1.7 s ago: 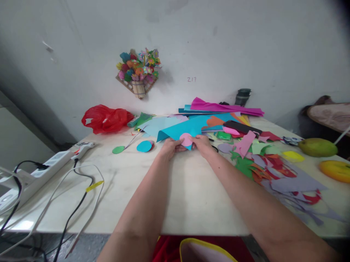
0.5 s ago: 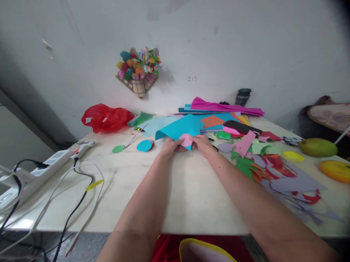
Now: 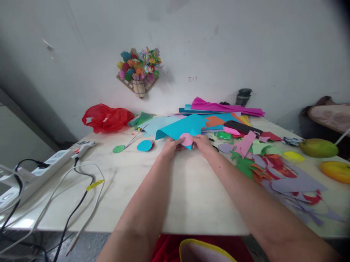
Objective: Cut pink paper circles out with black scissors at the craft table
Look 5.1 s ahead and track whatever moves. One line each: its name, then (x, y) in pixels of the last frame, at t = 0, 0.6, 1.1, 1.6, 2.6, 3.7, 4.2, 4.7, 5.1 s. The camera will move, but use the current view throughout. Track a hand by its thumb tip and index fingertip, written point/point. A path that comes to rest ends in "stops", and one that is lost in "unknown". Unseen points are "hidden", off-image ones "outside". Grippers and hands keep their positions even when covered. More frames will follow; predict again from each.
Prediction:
pink paper circle: (186, 140) (185, 140) (185, 140) (184, 140) (178, 136) (183, 138) (181, 138) (179, 137) (178, 136)
turquoise paper sheet: (182, 127) (182, 128) (181, 128) (179, 126) (174, 124) (180, 127) (178, 126) (177, 124) (175, 123)
black-handled scissors: (215, 148) (215, 148) (215, 148) (215, 148) (204, 146) (212, 148) (212, 148) (204, 147) (203, 143)
left hand: (186, 138)/(185, 139) (188, 138)/(185, 136) (185, 136)/(184, 137) (187, 137)/(184, 138) (179, 135)/(177, 136) (185, 136)/(182, 136) (184, 136)/(180, 136) (181, 135)/(178, 135) (179, 134)/(176, 133)
right hand: (187, 136)/(194, 141) (187, 135)/(193, 141) (187, 135)/(194, 141) (189, 134)/(191, 141) (210, 149)/(208, 147) (184, 136)/(189, 142) (189, 136)/(189, 143) (208, 150)/(206, 146) (207, 146)/(206, 144)

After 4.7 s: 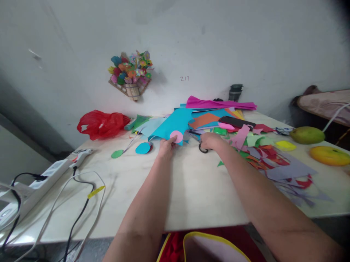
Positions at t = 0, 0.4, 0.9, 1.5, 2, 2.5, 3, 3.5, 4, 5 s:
turquoise paper sheet: (173, 124) (171, 123) (169, 123) (169, 124) (168, 123) (167, 123) (166, 123) (166, 123) (165, 125) (159, 132)
black-handled scissors: (201, 144) (200, 140) (202, 138) (198, 140) (188, 142) (182, 143) stops
right hand: (205, 147)/(203, 143) (204, 143)/(202, 141) (197, 140)/(201, 142) (197, 146)/(198, 145) (184, 142)/(190, 146) (180, 140)/(182, 144) (178, 141)/(181, 145) stops

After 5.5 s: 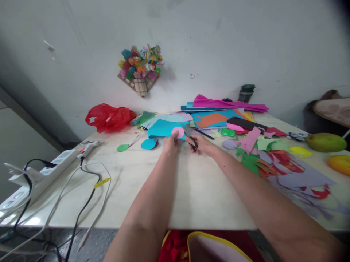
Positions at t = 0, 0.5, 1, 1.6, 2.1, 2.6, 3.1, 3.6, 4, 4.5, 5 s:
right hand: (183, 139)/(189, 143) (184, 140)/(190, 144) (185, 140)/(191, 144) (185, 142)/(191, 144) (185, 141)/(191, 144) (186, 142)/(190, 144) (187, 143)/(190, 143) (188, 144)/(192, 143) (188, 144)/(192, 143) (189, 143)/(192, 143) (190, 141)/(193, 142)

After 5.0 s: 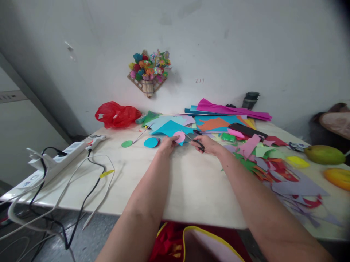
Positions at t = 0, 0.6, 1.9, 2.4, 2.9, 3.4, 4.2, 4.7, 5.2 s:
turquoise paper sheet: (171, 129) (171, 129) (172, 130) (173, 130) (174, 129) (175, 130) (178, 130) (180, 130) (183, 131)
black-handled scissors: (195, 141) (194, 142) (194, 142) (194, 142) (195, 142) (195, 142) (197, 142) (198, 143) (202, 144)
right hand: (190, 142)/(193, 144) (189, 144)/(192, 144) (188, 145)/(191, 144) (187, 145)/(191, 144) (188, 145)/(191, 145) (189, 146)/(193, 145) (191, 145)/(194, 144) (193, 145)/(196, 146) (198, 149)/(199, 148)

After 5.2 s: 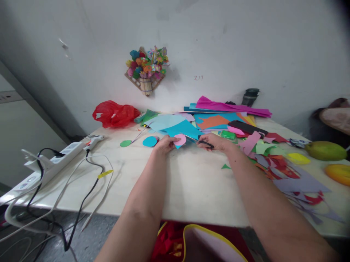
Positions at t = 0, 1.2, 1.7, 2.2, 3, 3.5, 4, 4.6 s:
turquoise paper sheet: (182, 130) (183, 129) (183, 129) (183, 130) (176, 128) (174, 128) (177, 129) (178, 128)
black-handled scissors: (201, 142) hidden (199, 142) (203, 141) (211, 140) (208, 145) (194, 148) (194, 148)

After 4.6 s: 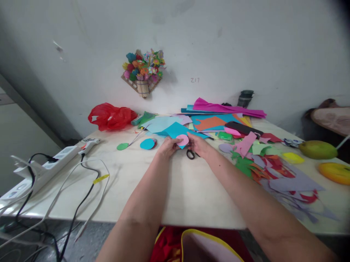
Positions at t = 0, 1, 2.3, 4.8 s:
black-handled scissors: (190, 152) (190, 152) (190, 152) (209, 130)
left hand: (184, 139)/(181, 137) (189, 139)/(187, 139) (186, 130)/(191, 133) unknown
right hand: (186, 133)/(183, 137) (186, 133)/(187, 135) (188, 132)/(189, 137) (208, 135)/(204, 135)

